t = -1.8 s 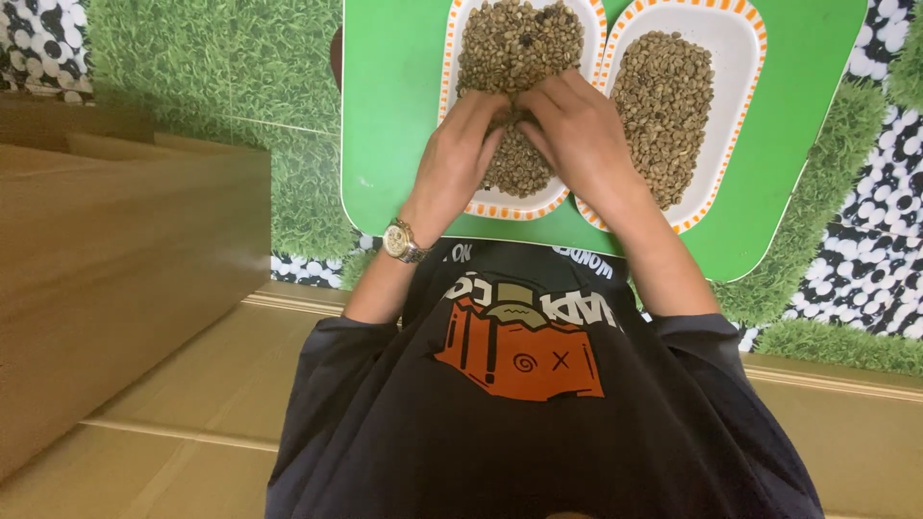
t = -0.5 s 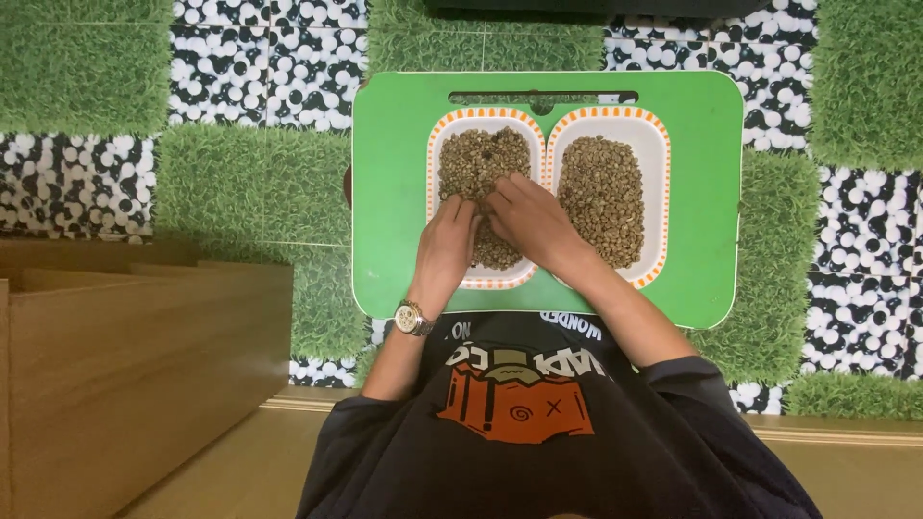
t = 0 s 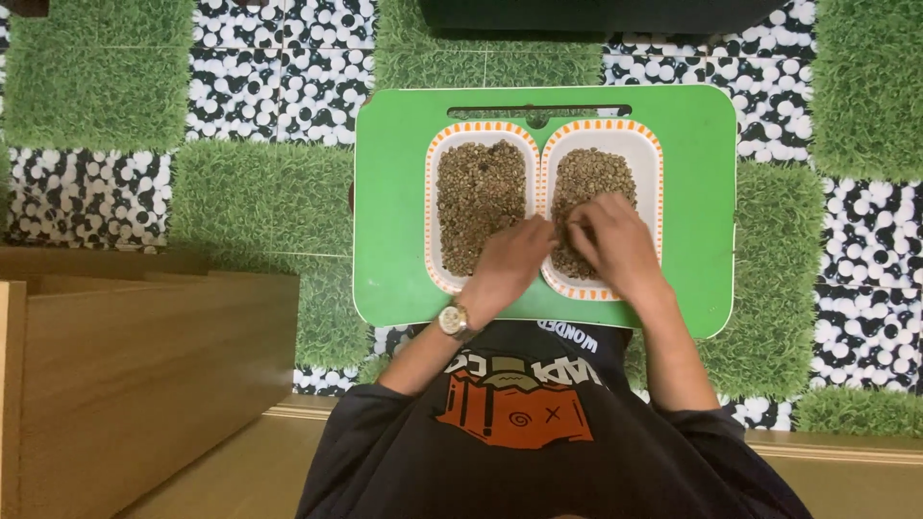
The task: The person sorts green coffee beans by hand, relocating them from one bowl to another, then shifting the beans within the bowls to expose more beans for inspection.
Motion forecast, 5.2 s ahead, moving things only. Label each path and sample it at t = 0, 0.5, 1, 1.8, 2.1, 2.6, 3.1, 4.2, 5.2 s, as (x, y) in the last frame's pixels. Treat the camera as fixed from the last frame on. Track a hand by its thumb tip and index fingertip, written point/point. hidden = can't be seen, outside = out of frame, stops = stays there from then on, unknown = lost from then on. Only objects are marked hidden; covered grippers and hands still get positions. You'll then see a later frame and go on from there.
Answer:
left hand: (550, 234)/(541, 241) (574, 239)/(589, 216) (486, 219)/(500, 188) (575, 244)/(567, 161) (595, 291)/(612, 222) (469, 165)/(464, 149) (455, 167)/(462, 155) (458, 168)/(471, 154) (542, 159)/(541, 161)
right hand: (574, 228)/(577, 222) (606, 223)/(599, 213) (539, 223)/(539, 203) (617, 280)/(565, 190) (581, 251)/(604, 168) (734, 247)/(661, 255) (544, 205)/(545, 189) (533, 176)/(534, 159) (548, 164)/(556, 152)

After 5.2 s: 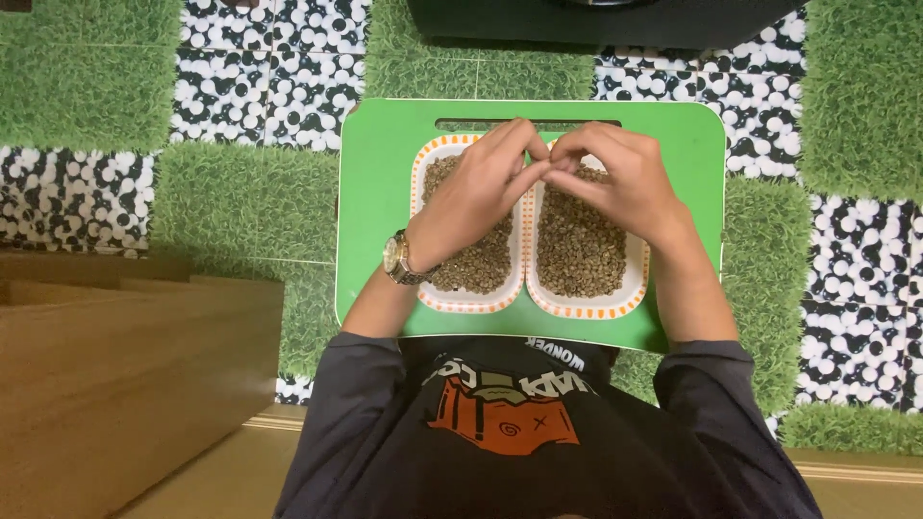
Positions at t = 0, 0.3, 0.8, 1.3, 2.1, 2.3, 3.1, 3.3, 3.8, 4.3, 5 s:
green coffee bean: (549, 164) (556, 166) (566, 168) (585, 180) (579, 187) (579, 190) (583, 185) (587, 187) (592, 180) (589, 175) (585, 197)
left hand: (541, 163)/(540, 165) (550, 168)/(551, 167) (558, 170)/(562, 165) (576, 183)/(575, 180) (574, 176)/(576, 184) (571, 182)/(579, 184) (589, 206)/(578, 186) (584, 215)/(573, 198) (584, 240)/(578, 217) (587, 239)/(585, 212) (431, 169)/(430, 160)
right hand: (546, 169)/(555, 157) (552, 166)/(560, 159) (567, 164)/(570, 163) (587, 170)/(589, 176) (583, 187)/(590, 185) (583, 188)/(592, 185) (588, 185)/(590, 183) (593, 183)/(593, 180) (595, 175)/(596, 174) (589, 167)/(594, 169) (592, 202)/(592, 190)

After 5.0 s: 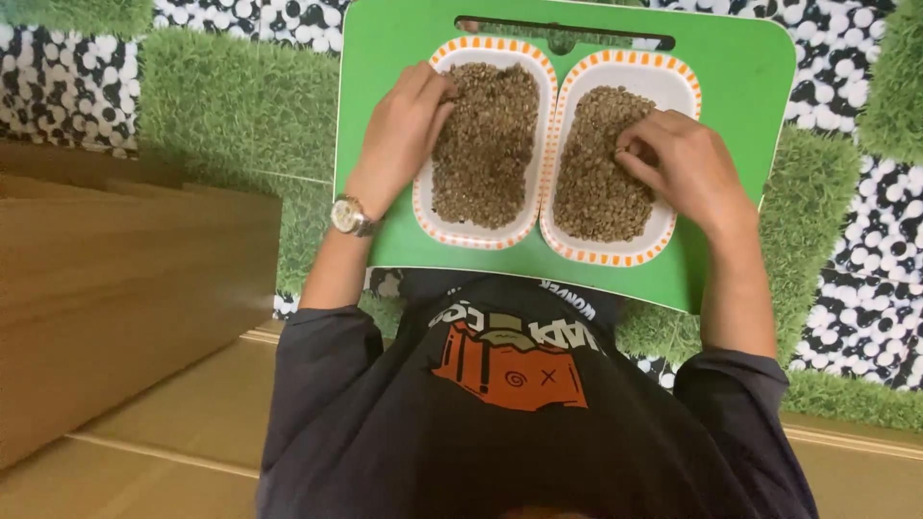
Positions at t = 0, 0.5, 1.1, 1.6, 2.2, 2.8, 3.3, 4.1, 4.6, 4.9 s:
left hand: (450, 103)/(450, 92) (467, 84)/(474, 60) (456, 84)/(468, 66) (457, 86)/(466, 75) (457, 91)/(464, 82) (546, 175)/(549, 167) (565, 180)/(559, 184) (529, 145)/(540, 133) (501, 97)/(509, 80) (500, 92)/(506, 93)
right hand: (625, 157)/(628, 144) (661, 90)/(669, 86) (717, 15)/outside (718, 12)/outside (745, 4)/outside (559, 168)/(557, 167) (566, 184)/(571, 181) (595, 146)/(602, 150) (586, 147)/(589, 149) (585, 145)/(588, 153)

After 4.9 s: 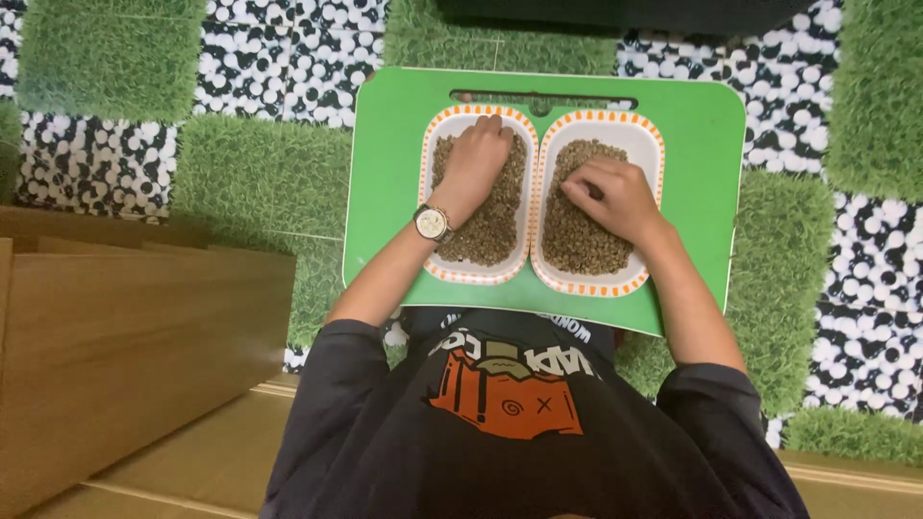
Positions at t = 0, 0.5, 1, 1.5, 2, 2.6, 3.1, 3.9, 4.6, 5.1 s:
left hand: (490, 139)/(495, 140) (482, 157)/(497, 152) (558, 191)/(565, 189) (567, 200)/(561, 196) (573, 207)/(561, 191) (485, 206)/(473, 191) (472, 200)/(482, 162) (503, 192)/(512, 175) (577, 188)/(586, 180) (561, 196)/(567, 176)
right hand: (567, 180)/(570, 187) (566, 180)/(569, 186) (568, 186)/(566, 193) (568, 193)/(570, 194) (570, 186)/(574, 192) (564, 187)/(567, 193) (569, 195)/(570, 191) (569, 198)/(572, 196) (577, 198)/(584, 177) (605, 167)/(603, 166)

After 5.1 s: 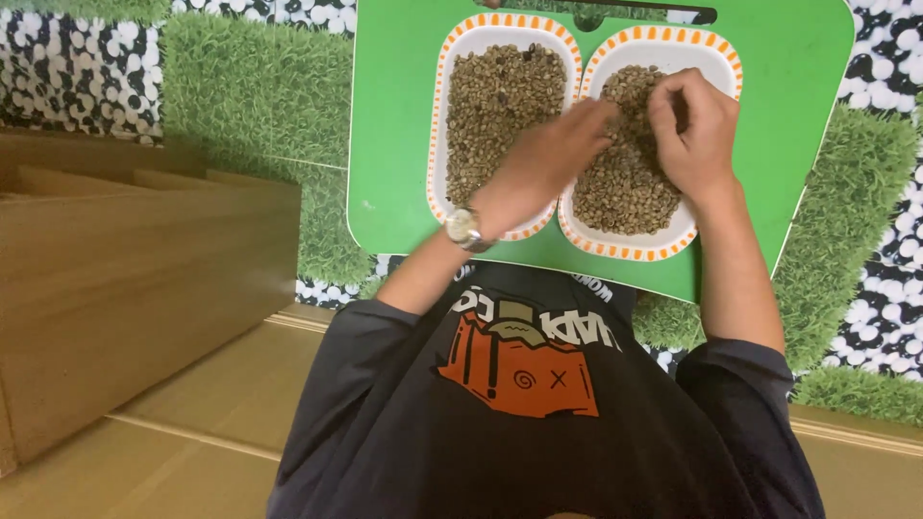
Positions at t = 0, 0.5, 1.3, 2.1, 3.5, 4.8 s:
left hand: (603, 137)/(612, 111) (482, 118)/(477, 95) (488, 113)/(482, 101) (483, 112)/(486, 108) (621, 121)/(619, 120) (624, 113)/(635, 97)
right hand: (659, 100)/(658, 98) (630, 107)/(632, 108) (618, 105)/(622, 108) (619, 106)/(617, 114) (600, 129)/(627, 131) (633, 108)/(632, 98)

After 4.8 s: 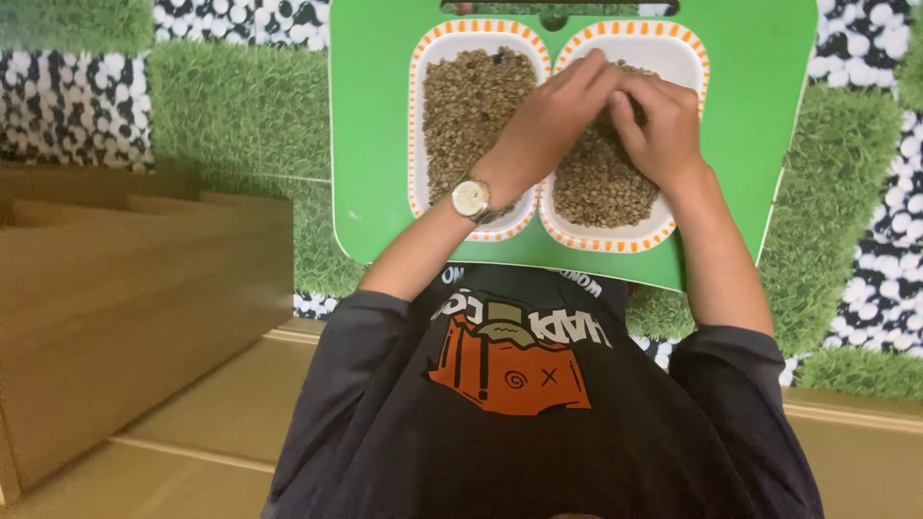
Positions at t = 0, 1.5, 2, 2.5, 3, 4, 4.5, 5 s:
left hand: (606, 102)/(615, 86) (474, 115)/(480, 99) (460, 125)/(478, 111) (474, 138)/(491, 124) (565, 165)/(590, 157) (452, 112)/(456, 92) (452, 115)/(458, 100) (443, 126)/(463, 107)
right hand: (616, 97)/(614, 88) (522, 107)/(531, 100) (520, 128)/(525, 122) (579, 137)/(592, 130) (615, 161)/(625, 151) (518, 112)/(505, 87) (514, 113)/(505, 92) (511, 122)/(510, 107)

